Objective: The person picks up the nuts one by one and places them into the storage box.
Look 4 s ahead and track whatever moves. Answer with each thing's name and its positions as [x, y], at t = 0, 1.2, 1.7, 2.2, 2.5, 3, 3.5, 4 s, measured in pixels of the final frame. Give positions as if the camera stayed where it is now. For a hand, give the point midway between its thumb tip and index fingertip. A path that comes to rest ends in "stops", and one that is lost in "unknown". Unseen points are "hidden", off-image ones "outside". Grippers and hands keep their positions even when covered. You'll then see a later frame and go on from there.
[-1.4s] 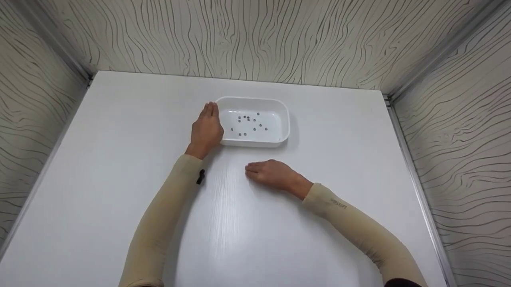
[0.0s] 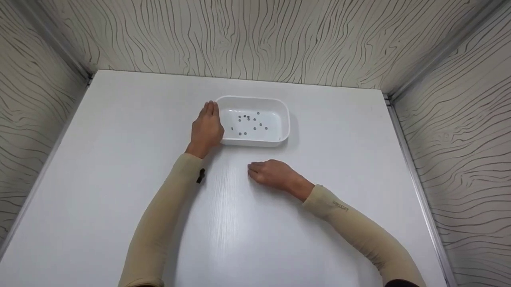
right hand: [259, 177] [257, 158] [258, 138] [258, 121] [259, 118] [261, 121] [263, 120] [265, 117]

